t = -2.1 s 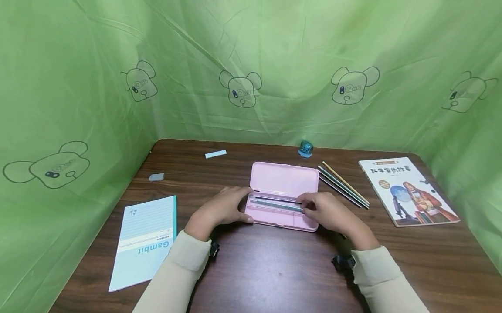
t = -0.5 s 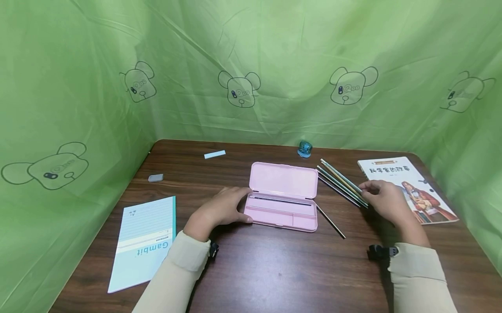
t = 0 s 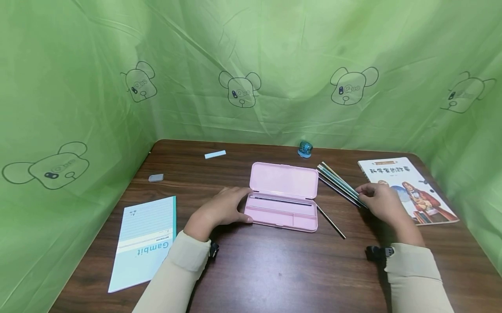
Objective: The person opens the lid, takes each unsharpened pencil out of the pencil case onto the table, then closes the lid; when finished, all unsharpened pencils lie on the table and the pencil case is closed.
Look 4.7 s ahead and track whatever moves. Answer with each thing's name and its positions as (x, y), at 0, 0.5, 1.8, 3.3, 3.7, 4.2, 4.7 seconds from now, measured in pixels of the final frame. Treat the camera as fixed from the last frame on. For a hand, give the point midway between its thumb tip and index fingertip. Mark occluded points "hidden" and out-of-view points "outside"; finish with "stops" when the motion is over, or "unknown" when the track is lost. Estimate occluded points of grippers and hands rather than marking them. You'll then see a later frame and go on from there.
light teal pencil: (282, 202) (282, 202) (280, 200) (282, 210) (305, 178) (330, 180) (333, 189)
right hand: (359, 195) (359, 195) (297, 209) (297, 215) (322, 191) (344, 188) (340, 196)

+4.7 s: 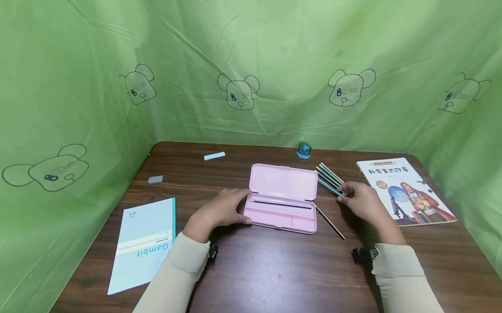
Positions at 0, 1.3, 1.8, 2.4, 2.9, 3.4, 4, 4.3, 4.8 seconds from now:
dark navy pencil: (282, 204) (281, 204) (281, 209) (283, 198) (330, 170) (331, 178) (331, 185) stops
right hand: (339, 197) (296, 209) (297, 212) (303, 203) (343, 182) (345, 190) (346, 195) (346, 196) (343, 193)

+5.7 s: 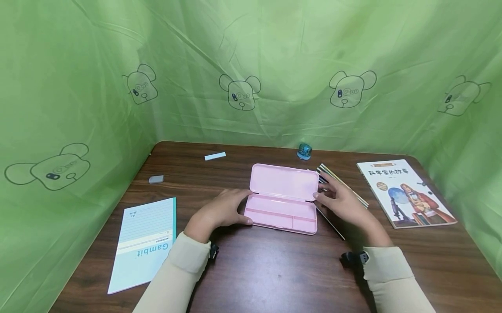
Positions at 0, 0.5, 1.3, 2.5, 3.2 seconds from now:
pink pencil case: (282, 200) (281, 204) (280, 211) (276, 212) hidden
left hand: (251, 208) (247, 207) (274, 191) (276, 200) unknown
right hand: (316, 183) (317, 186) (287, 197) unknown

